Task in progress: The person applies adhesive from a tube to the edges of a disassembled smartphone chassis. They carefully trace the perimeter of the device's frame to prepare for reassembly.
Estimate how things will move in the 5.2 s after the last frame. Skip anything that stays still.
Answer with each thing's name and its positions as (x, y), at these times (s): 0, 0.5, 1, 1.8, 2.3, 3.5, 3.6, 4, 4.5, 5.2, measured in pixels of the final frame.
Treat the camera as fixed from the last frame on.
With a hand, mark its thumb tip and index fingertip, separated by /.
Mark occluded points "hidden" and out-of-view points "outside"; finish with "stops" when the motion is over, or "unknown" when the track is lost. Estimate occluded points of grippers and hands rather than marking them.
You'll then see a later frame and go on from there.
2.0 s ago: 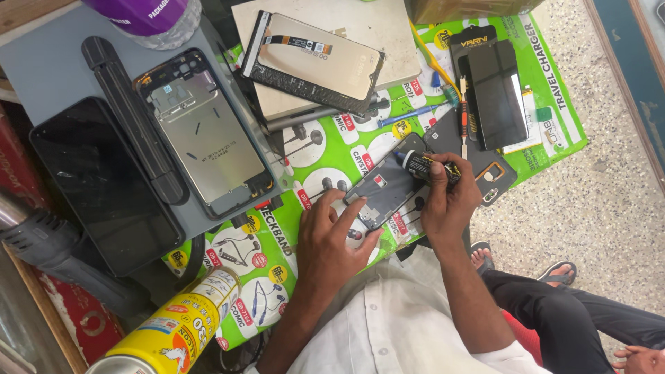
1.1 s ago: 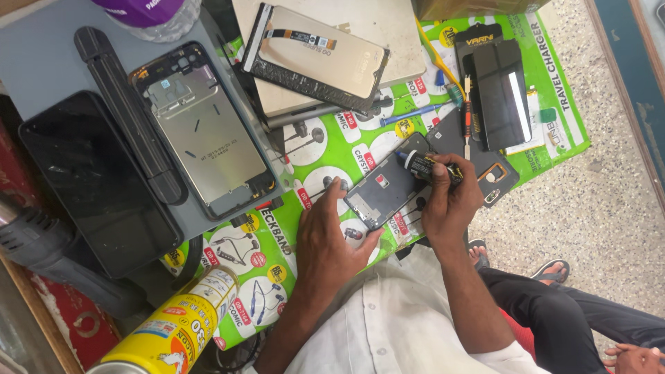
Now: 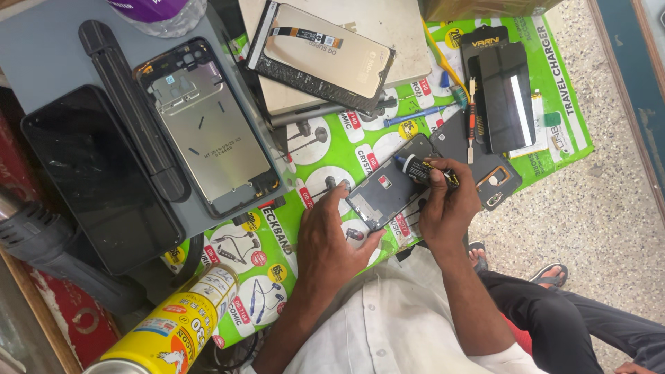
black adhesive tube with blue nozzle: (425, 171) (425, 171) (423, 171) (422, 172) (420, 172) (417, 174) (415, 176) (415, 175) (413, 178) (417, 174)

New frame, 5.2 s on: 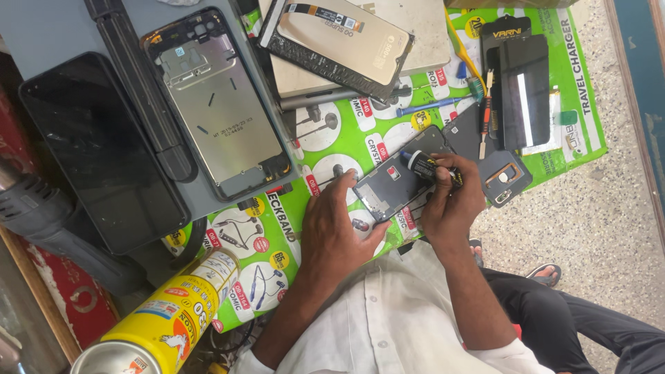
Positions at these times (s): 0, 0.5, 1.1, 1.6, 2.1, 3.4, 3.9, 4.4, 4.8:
black adhesive tube with blue nozzle: (429, 167) (432, 164) (426, 170) (422, 173) (422, 183) (415, 179) (412, 179) stops
right hand: (445, 163)/(446, 160) (447, 160)/(446, 159) (443, 165)/(442, 160) (436, 170)/(436, 165) (437, 182)/(436, 176) (428, 177)/(430, 174) (426, 178)/(427, 175) stops

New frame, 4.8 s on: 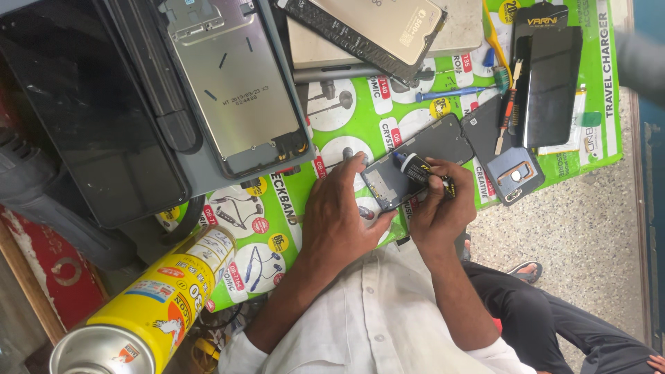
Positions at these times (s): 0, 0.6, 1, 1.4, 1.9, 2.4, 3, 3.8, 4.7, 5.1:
black adhesive tube with blue nozzle: (423, 171) (423, 172) (423, 172) (421, 172) (414, 177) (504, 199) (422, 239) (473, 176) (427, 177) (424, 177)
left hand: (390, 210)/(357, 154) (390, 211)/(358, 154) (389, 211)/(357, 154) (389, 210)/(357, 154) (390, 212)/(357, 154) (398, 216)/(373, 177) (443, 260)/(426, 231) (414, 231)/(380, 180) (394, 216)/(362, 169) (393, 214)/(363, 168)
right hand: (439, 171)/(440, 168) (438, 171)/(440, 168) (437, 172)/(438, 169) (436, 173)/(438, 169) (435, 176)/(435, 172) (546, 218)/(521, 189) (450, 225)/(429, 221) (482, 193)/(488, 178) (440, 184)/(448, 174) (435, 185)/(445, 175)

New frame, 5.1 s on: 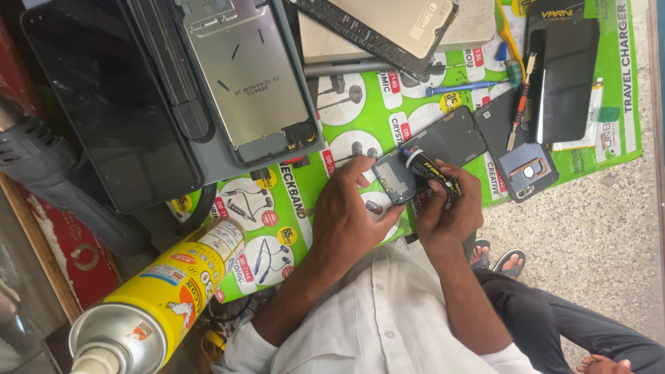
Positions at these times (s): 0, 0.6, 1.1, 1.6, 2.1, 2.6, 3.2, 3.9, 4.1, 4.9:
black adhesive tube with blue nozzle: (429, 169) (428, 171) (428, 176) (422, 176) (422, 175) (418, 177) (418, 177) (417, 179) (416, 180) (483, 180)
left hand: (398, 207)/(369, 159) (397, 206)/(367, 160) (397, 207)/(369, 161) (396, 206)/(369, 161) (396, 207)/(368, 161) (395, 207)/(367, 162) (395, 208)/(367, 163) (394, 209)/(368, 165) (393, 208)/(368, 166) (427, 217)/(422, 187)
right hand: (441, 178)/(450, 168) (439, 177)/(447, 168) (440, 182)/(448, 172) (433, 181)/(441, 173) (432, 181)/(440, 174) (431, 183)/(440, 176) (431, 182)/(440, 174) (429, 183)/(437, 176) (427, 184)/(435, 176) (521, 186)/(497, 170)

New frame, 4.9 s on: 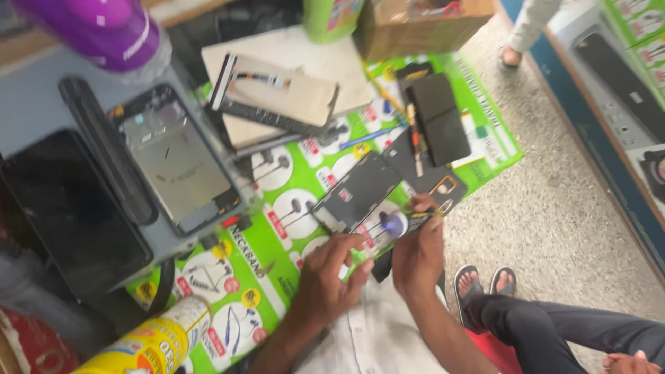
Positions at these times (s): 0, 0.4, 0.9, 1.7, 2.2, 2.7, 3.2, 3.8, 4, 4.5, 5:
black adhesive tube with blue nozzle: (410, 220) (368, 218) (344, 177) (376, 217) (375, 232) (351, 205) (438, 215) (453, 219) (464, 220) (406, 235) (395, 234)
left hand: (373, 261)/(363, 237) (383, 224)/(381, 211) (365, 173)/(354, 163) (390, 219)/(368, 203) (391, 232)/(366, 221) (371, 209)/(343, 192) (402, 238)/(364, 197) (377, 260)/(356, 213) (377, 259)/(351, 213) (376, 263)/(344, 212) (375, 262)/(332, 206)
right hand: (437, 219)/(419, 210) (405, 243)/(417, 222) (499, 273)/(510, 277) (471, 271)/(450, 241) (490, 258)/(468, 240) (434, 233)/(445, 205) (447, 230)/(464, 220) (465, 227)/(491, 214) (470, 234)/(483, 222) (411, 246)/(425, 229) (399, 239)/(411, 228)

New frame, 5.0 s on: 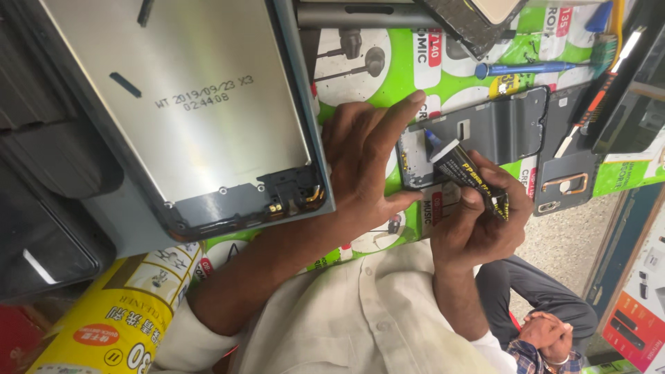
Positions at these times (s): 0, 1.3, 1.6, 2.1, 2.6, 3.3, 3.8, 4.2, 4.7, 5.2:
black adhesive tube with blue nozzle: (467, 173) (457, 167) (457, 168) (450, 168) (450, 166) (451, 169) (459, 168) (456, 165) (449, 164) (442, 170)
left hand: (417, 206)/(417, 95) (419, 198)/(413, 92) (417, 196)/(413, 92) (419, 195)/(417, 89) (415, 193)/(417, 91) (414, 194)/(418, 89) (415, 199)/(421, 94) (418, 190)/(425, 92) (414, 194)/(415, 100) (415, 188)/(415, 99)
right hand: (475, 188)/(493, 173) (466, 182)/(487, 168) (461, 183)/(483, 171) (455, 184)/(480, 171) (449, 182)/(481, 166) (463, 184)/(484, 170) (474, 184)/(489, 168) (467, 179)/(480, 168) (462, 181)/(478, 166) (450, 178)/(471, 168)

